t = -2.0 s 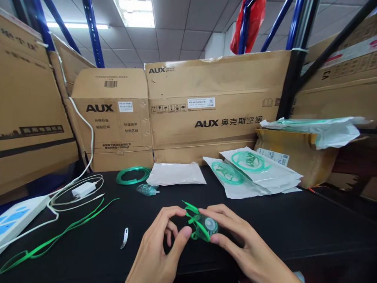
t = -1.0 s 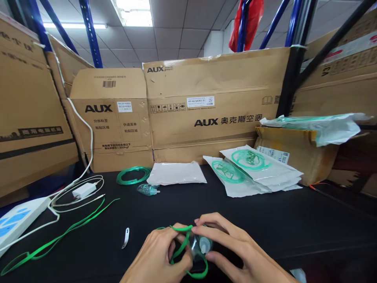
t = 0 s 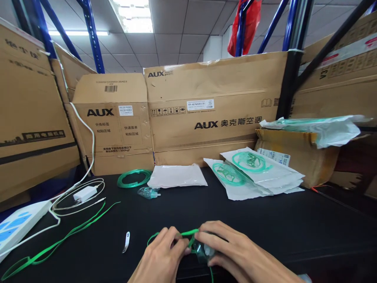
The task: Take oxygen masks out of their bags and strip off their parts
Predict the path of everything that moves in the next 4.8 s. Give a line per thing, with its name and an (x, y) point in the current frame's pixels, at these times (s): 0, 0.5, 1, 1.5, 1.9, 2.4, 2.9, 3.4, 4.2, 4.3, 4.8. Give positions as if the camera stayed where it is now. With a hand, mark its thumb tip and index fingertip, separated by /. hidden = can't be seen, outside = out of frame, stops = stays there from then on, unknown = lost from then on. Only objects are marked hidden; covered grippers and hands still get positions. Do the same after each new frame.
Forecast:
clear green oxygen mask: (203, 249) (224, 229) (211, 248) (224, 235) (228, 221) (206, 235) (193, 232) (193, 233) (200, 234) (200, 235) (208, 237)
green elastic strap: (187, 233) (190, 237) (160, 235) (190, 249) (132, 209) (77, 232) stops
metal nose clip: hidden hidden hidden hidden hidden hidden (186, 229) (189, 233) (191, 238) (193, 240) (200, 235)
left hand: (178, 242)/(188, 248) (169, 237)/(181, 244) (196, 255)/(199, 235) (185, 243)/(185, 250) (126, 195)/(132, 193) (82, 206)/(88, 195) (191, 238)/(190, 212) (199, 249)/(198, 239) (194, 241)/(203, 237) (194, 243)/(202, 238) (196, 238)/(194, 236)
right hand: (210, 257)/(190, 238) (225, 242)/(213, 217) (216, 264)/(201, 235) (236, 237)/(221, 216) (230, 235)/(221, 210) (213, 243)/(203, 222) (202, 252)/(189, 233) (203, 238)/(195, 219) (203, 243)/(194, 221) (203, 244)/(194, 223) (205, 235)/(195, 224)

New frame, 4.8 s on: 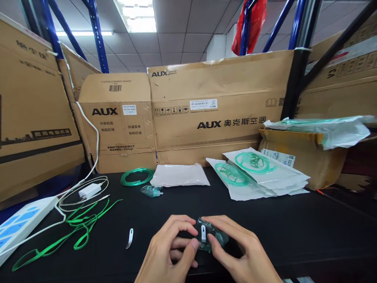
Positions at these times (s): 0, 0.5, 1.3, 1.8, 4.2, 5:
clear green oxygen mask: (211, 236) (207, 239) (203, 230) (200, 231) (171, 190) (171, 190)
metal nose clip: (203, 233) (200, 234) (193, 239) (195, 241) (131, 235) (131, 235)
white and clear plastic bag: (265, 168) (265, 168) (265, 168) (265, 168) (261, 165) (233, 168)
coiled green tubing: (253, 162) (253, 162) (253, 162) (253, 162) (252, 162) (224, 164)
left hand: (200, 236)/(197, 235) (204, 239)/(203, 249) (188, 240)/(193, 243) (192, 256)/(188, 231) unknown
right hand: (208, 234)/(198, 222) (208, 239)/(193, 228) (207, 237)/(197, 217) (208, 238)/(198, 219) (257, 177)/(254, 169) (250, 169)/(240, 171)

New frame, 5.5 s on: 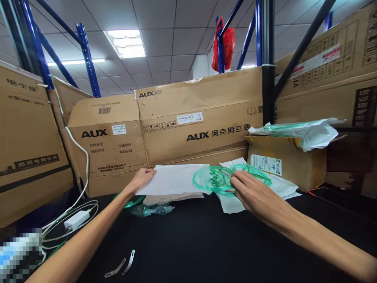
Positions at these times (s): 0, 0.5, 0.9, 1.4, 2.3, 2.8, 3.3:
white and clear plastic bag: (174, 179) (171, 186) (176, 185) (179, 186) (171, 189) stops
clear green oxygen mask: (217, 180) (215, 223) (208, 222) (207, 225) (210, 248) (207, 248) (200, 251)
coiled green tubing: (219, 181) (215, 231) (201, 237) (200, 248) (201, 263) (183, 265) (181, 264)
green elastic strap: (225, 181) (226, 220) (244, 252) (225, 247) (222, 254) outside outside
left hand: (155, 172)/(153, 171) (157, 182)/(156, 177) (166, 194)/(167, 189) (178, 190)/(174, 187) (183, 257)/(189, 243) unknown
right hand: (235, 186)/(231, 191) (226, 245)/(220, 245) (175, 277)/(179, 249) (207, 212)/(205, 212) (207, 260)/(194, 232) (200, 259)/(191, 237) (200, 260)/(185, 246)

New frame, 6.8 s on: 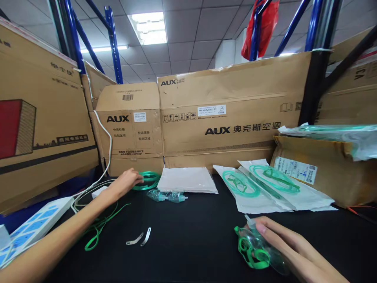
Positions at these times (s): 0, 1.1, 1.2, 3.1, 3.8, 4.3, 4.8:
clear green oxygen mask: (259, 242) (223, 250) (222, 251) hidden hidden (217, 232) (207, 243)
green elastic strap: (252, 252) (204, 252) (204, 248) (206, 270) (138, 230) (107, 212) (102, 216)
metal nose clip: hidden hidden hidden hidden hidden (213, 231) (204, 243)
left hand: (147, 176)/(143, 180) (201, 249)/(202, 254) (205, 257)/(206, 251) (202, 273)/outside (141, 222)/(134, 244) (117, 203)/(115, 202) (199, 240)/(205, 255)
right hand: (261, 224)/(253, 220) (225, 257)/(220, 244) (225, 256)/(217, 240) unknown

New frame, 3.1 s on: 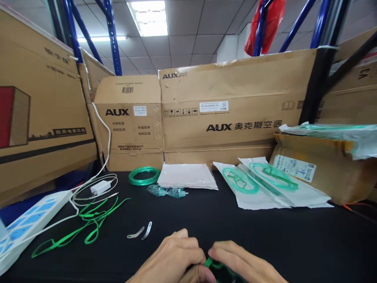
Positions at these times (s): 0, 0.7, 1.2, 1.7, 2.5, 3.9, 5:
clear green oxygen mask: hidden hidden (219, 227) (211, 236) (216, 246) (215, 235) (216, 216)
green elastic strap: (209, 263) (143, 223) (108, 205) (104, 210) stops
metal nose clip: hidden hidden (215, 225) (206, 237) (206, 244) (200, 249) (181, 246)
left hand: (204, 266)/outside (145, 216)/(137, 237) (118, 196)/(116, 196) (202, 234)/(207, 248) (208, 243)/(201, 242) (197, 248)/(200, 255) (180, 230)/(174, 256)

